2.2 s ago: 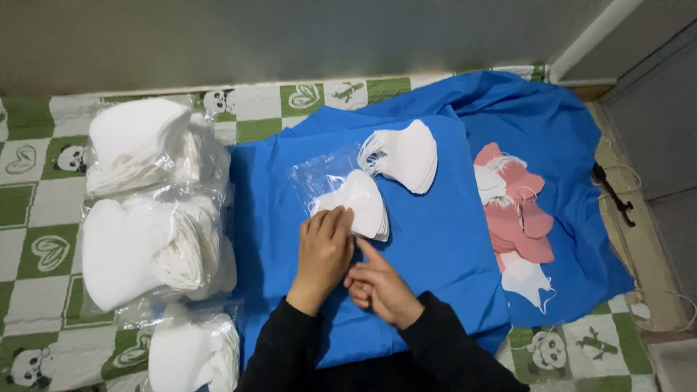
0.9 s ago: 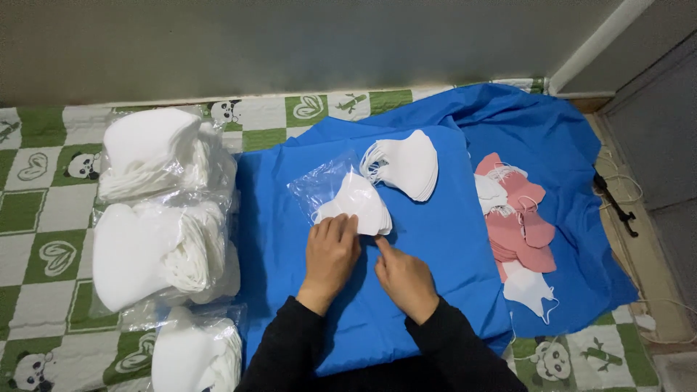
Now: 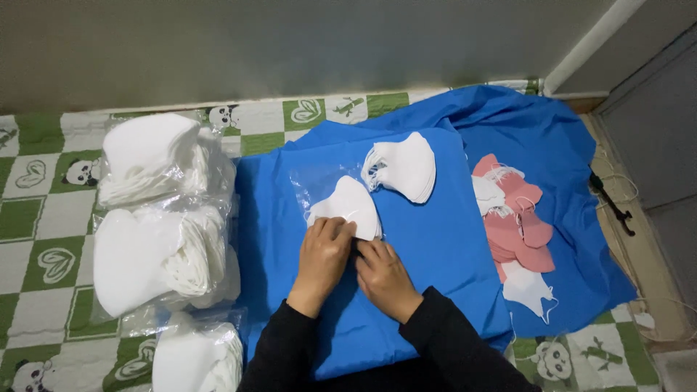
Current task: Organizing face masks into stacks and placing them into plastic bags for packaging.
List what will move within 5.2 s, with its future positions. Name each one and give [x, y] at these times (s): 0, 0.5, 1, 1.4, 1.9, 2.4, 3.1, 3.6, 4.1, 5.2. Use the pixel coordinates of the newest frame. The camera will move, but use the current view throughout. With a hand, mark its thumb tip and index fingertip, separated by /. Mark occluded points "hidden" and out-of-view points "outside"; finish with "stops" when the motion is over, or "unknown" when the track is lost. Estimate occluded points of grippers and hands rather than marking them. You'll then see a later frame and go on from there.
left hand: [351, 231]/[352, 227] [344, 231]/[345, 221] [331, 246]/[334, 227] [323, 258]/[322, 228] [349, 249]/[333, 219] [339, 235]/[341, 214] [321, 250]/[315, 226] [320, 253]/[314, 223] [317, 245]/[313, 231] [353, 234]/[351, 224]
right hand: [356, 262]/[357, 262] [353, 269]/[353, 271] [352, 282]/[341, 268] [345, 284]/[335, 266] [341, 287]/[331, 273] [350, 296]/[332, 276] [352, 294]/[327, 272] [343, 297]/[325, 273] [334, 304]/[323, 271] [326, 316]/[323, 293]

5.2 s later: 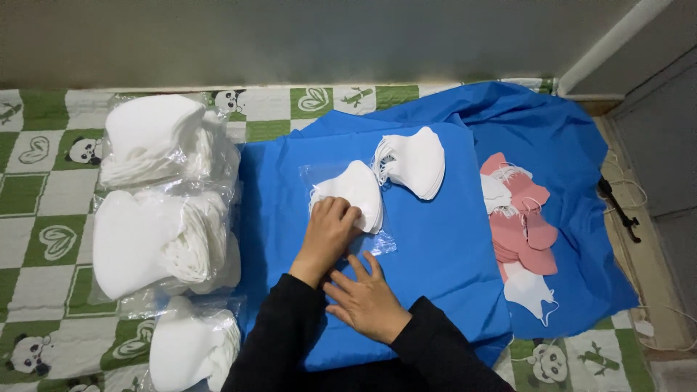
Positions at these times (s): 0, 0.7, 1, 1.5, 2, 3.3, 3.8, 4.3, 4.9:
left hand: [358, 226]/[356, 215] [360, 231]/[359, 222] [367, 225]/[369, 220] [369, 230]/[370, 223] [352, 241]/[360, 217] [330, 247]/[331, 234] [343, 282]/[335, 249] [334, 255]/[333, 253] [327, 229]/[316, 240]
right hand: [328, 307]/[325, 284] [333, 310]/[328, 286] [334, 314]/[331, 289] [334, 312]/[329, 287] [339, 315]/[330, 287] [388, 274]/[377, 253] [405, 258]/[380, 244] [388, 244]/[381, 241] [383, 225]/[384, 224]

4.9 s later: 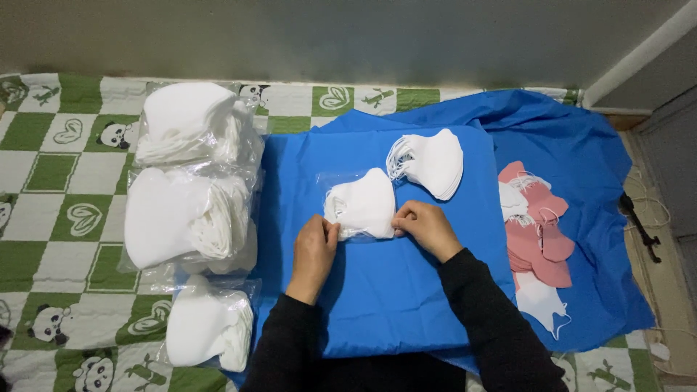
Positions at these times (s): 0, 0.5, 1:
stack of white masks in a small clear plastic bag: [360, 206] [361, 207] [374, 224]
left hand: [340, 227]/[329, 236] [337, 228]/[316, 207] [350, 248]/[341, 225]
right hand: [395, 226]/[395, 226] [399, 225]/[397, 222] [408, 240]/[409, 239]

